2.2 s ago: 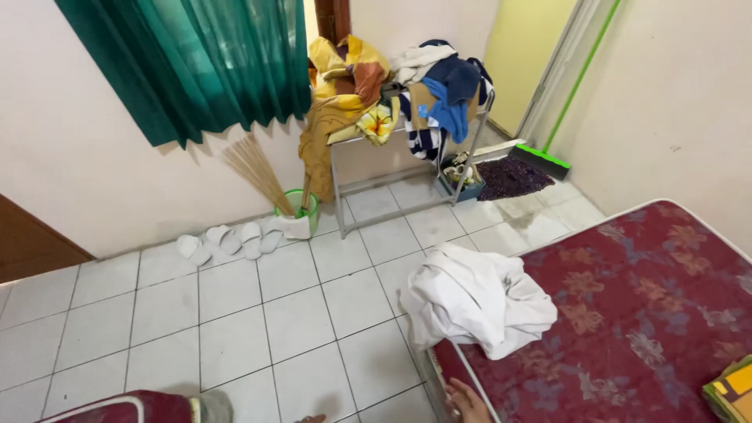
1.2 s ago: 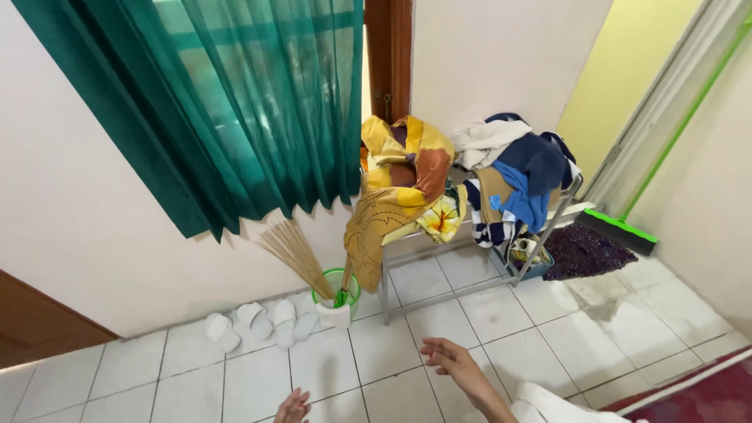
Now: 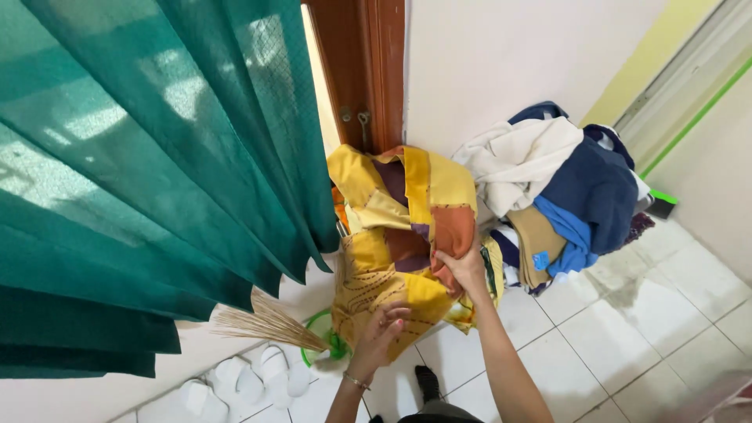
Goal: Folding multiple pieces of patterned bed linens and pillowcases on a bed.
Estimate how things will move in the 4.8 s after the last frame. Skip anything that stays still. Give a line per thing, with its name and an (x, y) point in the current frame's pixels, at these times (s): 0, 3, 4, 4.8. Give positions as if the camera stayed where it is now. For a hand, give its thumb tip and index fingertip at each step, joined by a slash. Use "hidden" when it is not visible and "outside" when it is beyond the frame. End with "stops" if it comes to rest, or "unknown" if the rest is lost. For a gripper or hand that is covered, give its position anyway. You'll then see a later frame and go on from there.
yellow patchwork bed sheet: (402, 241) hidden outside outside
right hand: (436, 254)/(474, 229) outside outside outside

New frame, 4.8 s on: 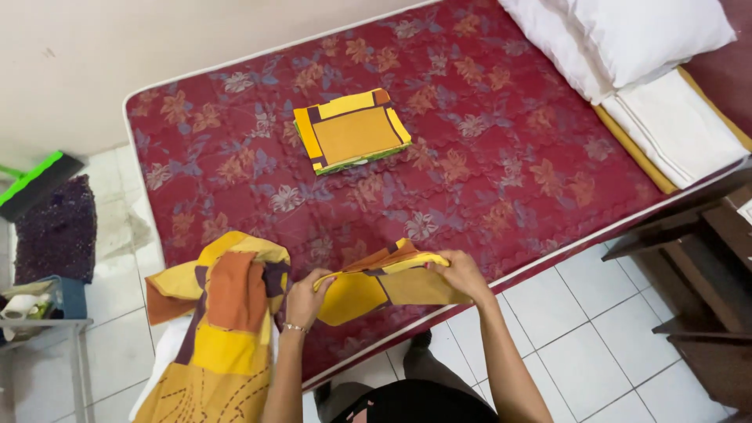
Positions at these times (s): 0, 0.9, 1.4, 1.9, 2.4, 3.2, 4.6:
yellow pillowcase with purple stripes: (382, 284) (400, 252) (392, 243) (391, 250) (378, 131) (370, 115) (369, 135)
left hand: (332, 278)/(329, 274) (386, 307)/(379, 292) (354, 279)/(348, 283) (363, 290)/(362, 295) (342, 174)/(344, 176) (324, 133)/(323, 140) (352, 140)/(337, 137)
right hand: (430, 267)/(427, 259) (431, 292)/(433, 274) (447, 238)/(448, 238) (440, 253)/(446, 254) (435, 135)/(433, 137) (412, 115)/(413, 116) unknown

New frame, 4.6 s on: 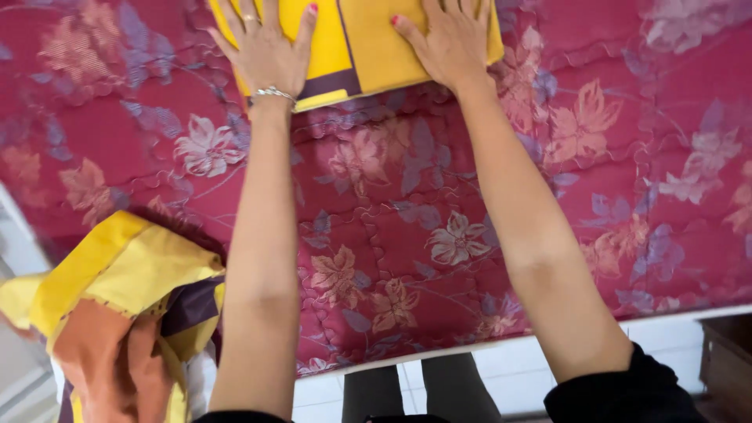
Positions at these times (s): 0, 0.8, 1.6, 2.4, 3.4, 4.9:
yellow patchwork bed sheet: (123, 323) (139, 320) (248, 345) (280, 352) (281, 398) (491, 390)
yellow pillowcase with purple stripes: (353, 35) outside stops
left hand: (312, 14)/outside outside outside outside outside outside

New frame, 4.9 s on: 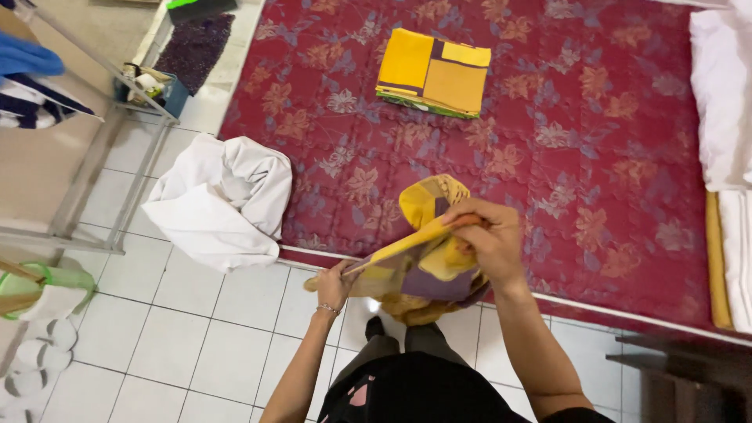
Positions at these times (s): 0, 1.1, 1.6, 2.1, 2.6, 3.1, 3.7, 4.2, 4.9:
yellow patchwork bed sheet: (425, 258) (487, 268) (502, 218) (454, 210) (430, 213) (435, 216) (459, 192) (467, 197) (446, 224)
left hand: (362, 270)/(356, 265) (305, 216)/(304, 206) (330, 134)/(331, 122) (377, 189)/(373, 181) (373, 223)/(371, 221) (377, 206)/(378, 212) (359, 163)/(359, 176) (366, 192)/(372, 191) (321, 229)/(330, 224)
right hand: (462, 227)/(452, 220) outside outside (563, 201)/(565, 191) (548, 240)/(543, 241) (568, 215)/(567, 214) (673, 162)/(664, 155) (720, 188)/(703, 175) (612, 282)/(606, 279)

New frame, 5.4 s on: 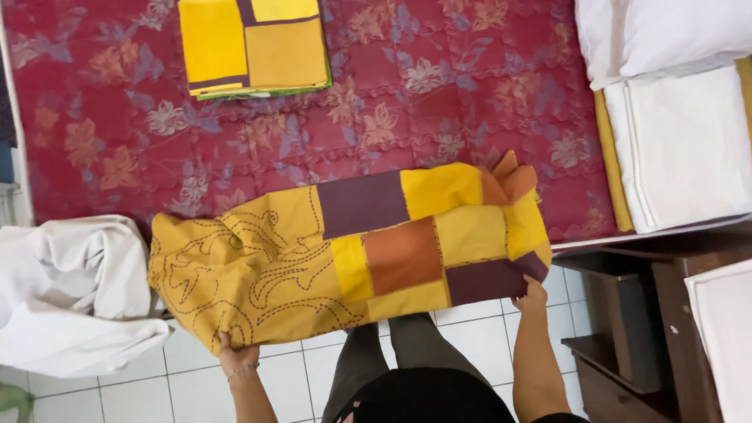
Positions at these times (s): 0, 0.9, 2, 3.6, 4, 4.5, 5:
yellow patchwork bed sheet: (353, 253) (363, 267) (343, 263) (303, 242) (321, 216) (319, 213) (313, 224)
left hand: (219, 333)/(225, 320) (194, 382)/(197, 383) (166, 263)/(156, 270) outside (80, 202)/(66, 185) (136, 245)/(124, 233) (242, 251)/(235, 251)
right hand: (528, 272)/(528, 271) (527, 220)/(532, 218) (534, 238)/(534, 246) (660, 156)/(665, 142) (542, 125)/(552, 109) (504, 178)/(507, 174) (406, 211)/(416, 210)

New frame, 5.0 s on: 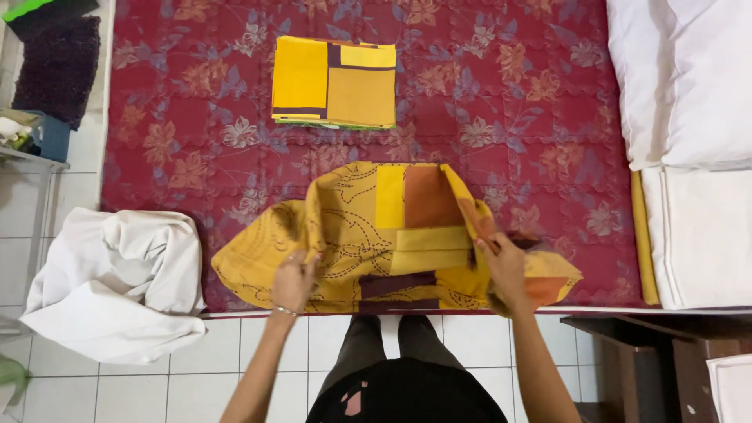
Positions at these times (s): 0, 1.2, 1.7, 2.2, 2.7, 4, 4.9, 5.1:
yellow patchwork bed sheet: (388, 241) (398, 258) (404, 262) (402, 259) (408, 274) (432, 317) (443, 221) (449, 219)
left hand: (318, 256)/(309, 255) (405, 291)/(398, 282) (419, 299)/(415, 283) (407, 302)/(408, 266) (415, 272)/(431, 268) (399, 215)/(399, 193) (217, 134)/(229, 128) (170, 135)/(170, 117)
right hand: (478, 241)/(485, 242) (418, 284)/(418, 272) (431, 289)/(432, 276) (414, 296)/(428, 271) (446, 318)/(446, 305) outside (691, 198)/(698, 190) (745, 191)/outside

